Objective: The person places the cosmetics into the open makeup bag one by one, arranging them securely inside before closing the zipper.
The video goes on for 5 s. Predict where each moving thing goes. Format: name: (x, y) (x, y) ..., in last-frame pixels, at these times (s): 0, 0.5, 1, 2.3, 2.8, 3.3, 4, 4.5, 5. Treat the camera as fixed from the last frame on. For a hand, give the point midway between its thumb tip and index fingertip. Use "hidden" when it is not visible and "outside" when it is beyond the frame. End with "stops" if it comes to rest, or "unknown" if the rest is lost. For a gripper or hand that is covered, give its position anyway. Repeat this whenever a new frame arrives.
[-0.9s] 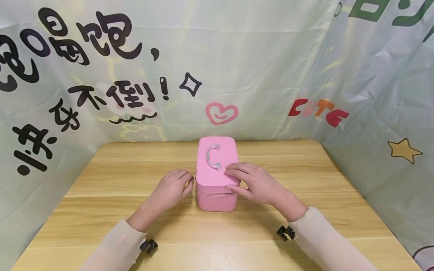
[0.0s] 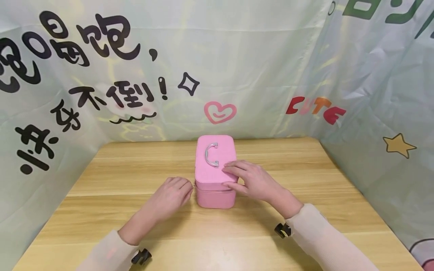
left hand: (194, 191) (197, 197) (205, 201) (235, 204) (239, 198) (246, 188) (236, 186) (227, 186) (218, 183)
right hand: (227, 180) (227, 180) (227, 180) (231, 178) (234, 165) (233, 151) (233, 154) (236, 159) (239, 164)

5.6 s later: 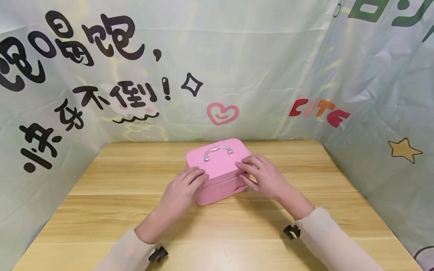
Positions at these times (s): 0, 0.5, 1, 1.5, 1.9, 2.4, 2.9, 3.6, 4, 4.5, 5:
left hand: (209, 181) (203, 176) (206, 174) (198, 173) (191, 170) (191, 174) (188, 173) (185, 178) (185, 182) (187, 187) (195, 191)

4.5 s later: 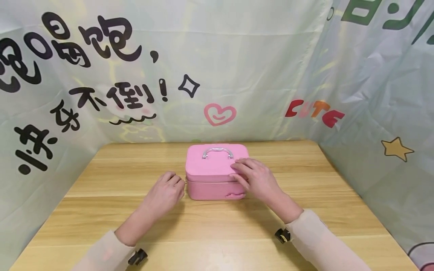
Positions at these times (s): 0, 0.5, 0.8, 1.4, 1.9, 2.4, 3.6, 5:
left hand: (184, 188) (193, 191) (202, 192) (218, 192) (228, 193) (237, 192) (226, 184) (212, 178)
right hand: (235, 173) (234, 173) (234, 173) (235, 173) (235, 173) (235, 173) (243, 160) (243, 174)

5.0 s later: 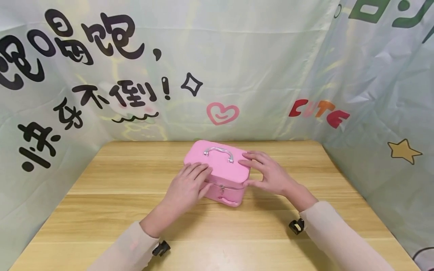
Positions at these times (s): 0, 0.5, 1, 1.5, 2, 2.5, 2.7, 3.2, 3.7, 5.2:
left hand: (214, 177) (213, 177) (226, 185) (230, 189) (221, 189) (210, 186) (203, 185) (193, 179) (195, 181) (190, 186)
right hand: (246, 174) (245, 181) (240, 184) (237, 186) (231, 187) (223, 188) stops

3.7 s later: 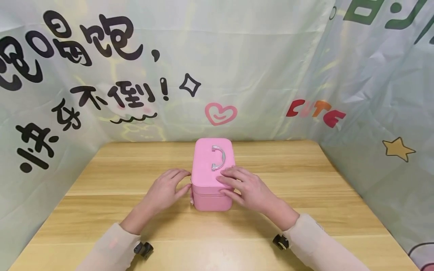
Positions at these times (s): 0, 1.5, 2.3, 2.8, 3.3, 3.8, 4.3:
left hand: (194, 181) (189, 185) (194, 200) (208, 206) (224, 207) (228, 205) (233, 193)
right hand: (223, 188) (222, 188) (222, 187) (221, 187) (222, 188) (227, 186) (234, 170)

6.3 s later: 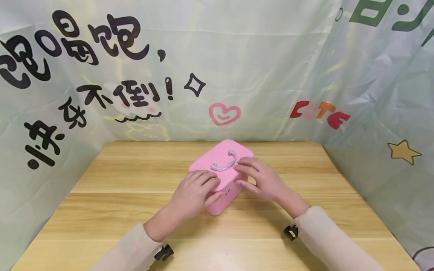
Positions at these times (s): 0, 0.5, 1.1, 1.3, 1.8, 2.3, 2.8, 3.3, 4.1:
left hand: (224, 189) (214, 184) (205, 175) (203, 173) (194, 169) (193, 171) (194, 170) (189, 175) (191, 188)

